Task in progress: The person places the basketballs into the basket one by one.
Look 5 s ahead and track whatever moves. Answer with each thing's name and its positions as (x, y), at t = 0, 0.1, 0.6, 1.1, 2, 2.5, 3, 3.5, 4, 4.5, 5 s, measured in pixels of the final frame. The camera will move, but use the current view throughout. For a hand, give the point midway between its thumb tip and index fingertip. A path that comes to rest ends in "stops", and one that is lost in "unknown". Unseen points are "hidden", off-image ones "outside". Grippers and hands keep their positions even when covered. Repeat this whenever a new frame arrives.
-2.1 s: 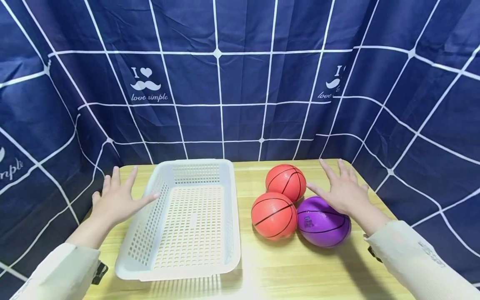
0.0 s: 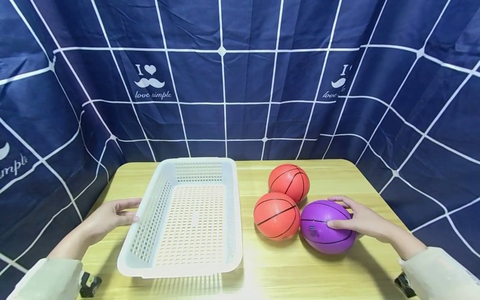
purple basketball: (329, 227) (329, 227) (336, 210) (328, 179) (256, 158) (222, 162) (197, 166) (185, 170) (183, 175) (183, 181) (181, 184)
right hand: (338, 212) (338, 212) (347, 195) (339, 165) (267, 145) (231, 148) (204, 154) (191, 159) (188, 163) (187, 170) (184, 172)

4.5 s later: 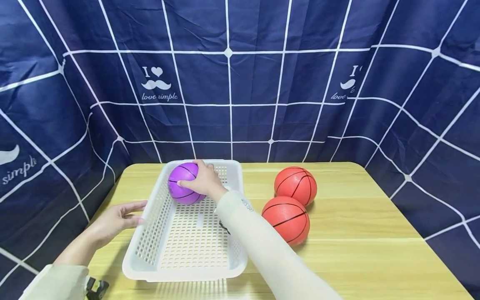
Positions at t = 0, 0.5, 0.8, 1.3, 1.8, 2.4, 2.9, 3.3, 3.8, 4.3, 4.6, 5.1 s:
orange-red basketball: (287, 221) (287, 221) (287, 221) (287, 221) (287, 221) (287, 221) (287, 221) (287, 221) (287, 221) (295, 223) (297, 223) (299, 226)
right hand: (192, 172) (189, 174) (187, 175) (190, 171) (194, 156) (211, 153) (234, 166) (252, 177) (275, 192) (289, 208) (294, 217) (298, 219)

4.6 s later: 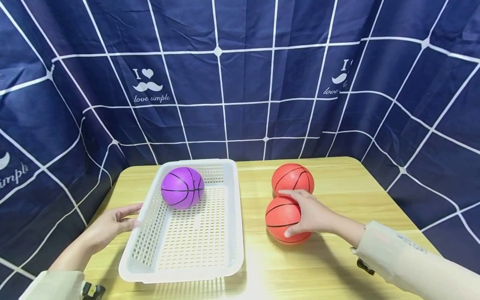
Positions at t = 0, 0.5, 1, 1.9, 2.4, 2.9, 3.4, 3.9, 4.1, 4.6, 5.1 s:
orange-red basketball: (289, 220) (291, 222) (280, 207) (225, 196) (190, 216) (171, 227) (163, 235) (162, 239) (163, 240) (167, 242) (168, 242)
right hand: (289, 214) (293, 215) (286, 200) (232, 187) (195, 208) (172, 220) (161, 231) (161, 235) (164, 236) (173, 241) (172, 240)

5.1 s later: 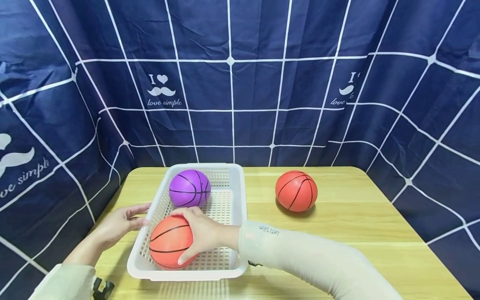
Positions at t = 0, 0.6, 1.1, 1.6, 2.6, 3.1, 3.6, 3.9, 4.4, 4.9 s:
orange-red basketball: (296, 192) (296, 192) (296, 192) (296, 192) (296, 192) (296, 192) (296, 190) (296, 190) (296, 183) (282, 165)
right hand: (180, 239) (181, 236) (193, 215) (226, 182) (287, 158) (305, 164) (307, 178) (308, 184) (308, 177) (295, 160)

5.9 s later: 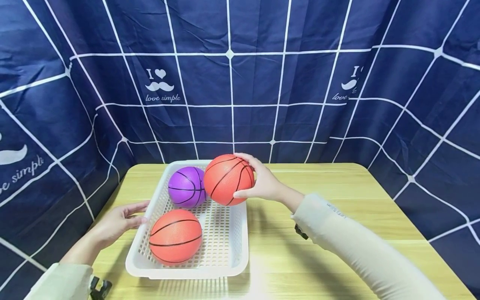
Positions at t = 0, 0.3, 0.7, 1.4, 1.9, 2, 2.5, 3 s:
orange-red basketball: (229, 180) (222, 191) (216, 197) (215, 202) (215, 204) stops
right hand: (241, 175) (232, 185) (225, 195) (225, 202) (226, 206) (226, 206) (227, 209) (230, 210)

